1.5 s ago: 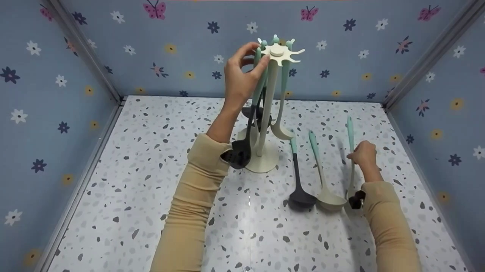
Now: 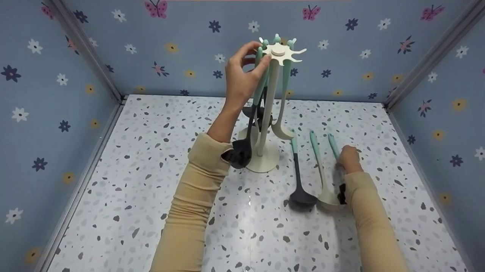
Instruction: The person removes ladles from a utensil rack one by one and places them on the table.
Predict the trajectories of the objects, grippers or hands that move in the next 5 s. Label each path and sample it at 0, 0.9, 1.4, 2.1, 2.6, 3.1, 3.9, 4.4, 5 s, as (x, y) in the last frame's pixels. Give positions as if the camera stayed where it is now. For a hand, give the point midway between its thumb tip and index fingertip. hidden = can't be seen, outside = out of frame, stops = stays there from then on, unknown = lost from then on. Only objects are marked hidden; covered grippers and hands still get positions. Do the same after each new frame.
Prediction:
cream ladle with mint handle: (283, 102) (283, 102) (283, 102) (283, 102) (283, 102) (285, 102) (298, 98) (318, 103) (344, 116)
right hand: (335, 155) (323, 137) (300, 119) (278, 108) (273, 109) (276, 109) (289, 106) (311, 109) (337, 120)

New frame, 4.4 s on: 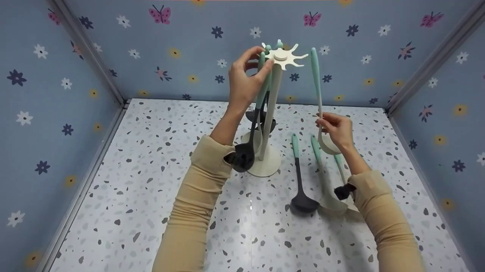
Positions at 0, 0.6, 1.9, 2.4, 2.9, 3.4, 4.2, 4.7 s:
cream ladle with mint handle: (320, 107) (346, 120) (375, 155) (374, 164) (369, 172) (369, 178) (369, 181) (368, 182)
right hand: (313, 114) (339, 124) (367, 158) (367, 166) (365, 174) (363, 178) (363, 182) (361, 171)

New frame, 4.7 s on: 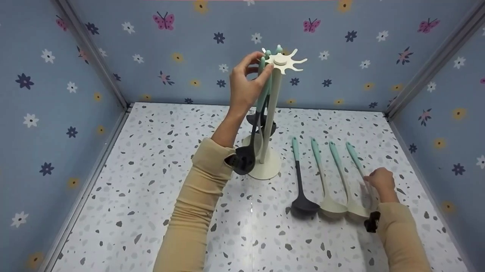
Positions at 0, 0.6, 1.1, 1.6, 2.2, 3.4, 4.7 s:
right hand: (361, 175) (345, 147) (330, 127) (319, 101) (305, 75) (282, 60) (281, 59)

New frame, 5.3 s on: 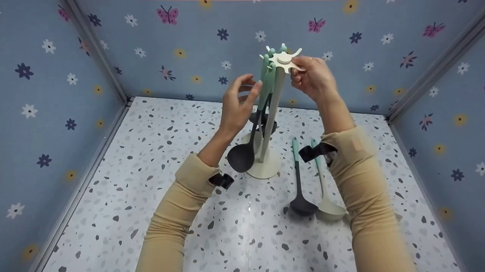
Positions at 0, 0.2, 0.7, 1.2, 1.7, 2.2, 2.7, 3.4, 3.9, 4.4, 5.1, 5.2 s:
black ladle with mint handle: (255, 124) (255, 124) (255, 124) (256, 125) (255, 124) (254, 125) (250, 126) (226, 139) (223, 156) (223, 167) stops
left hand: (251, 78) (251, 94) (250, 123) (250, 129) (249, 130) (248, 130) (244, 130) (223, 142) (220, 157) (218, 168) stops

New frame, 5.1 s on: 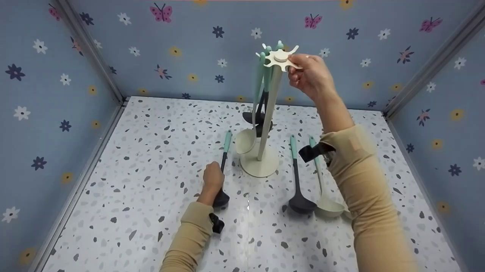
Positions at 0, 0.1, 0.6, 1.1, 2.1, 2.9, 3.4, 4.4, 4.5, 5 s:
cream ladle with mint handle: (254, 110) (254, 110) (254, 110) (254, 110) (254, 110) (254, 110) (254, 110) (243, 110) (239, 111) (214, 124)
left hand: (214, 168) (215, 168) (216, 167) (220, 165) (243, 129) (251, 113) (251, 114) (239, 114) (235, 115) (211, 124)

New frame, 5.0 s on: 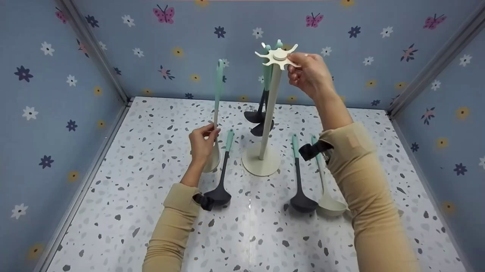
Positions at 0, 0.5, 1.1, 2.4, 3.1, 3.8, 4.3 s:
cream ladle with mint handle: (215, 122) (204, 139) (201, 153) (202, 163) (202, 163) (198, 173) (198, 173)
left hand: (213, 123) (201, 138) (196, 153) (193, 163) (192, 162) (200, 152) (214, 130)

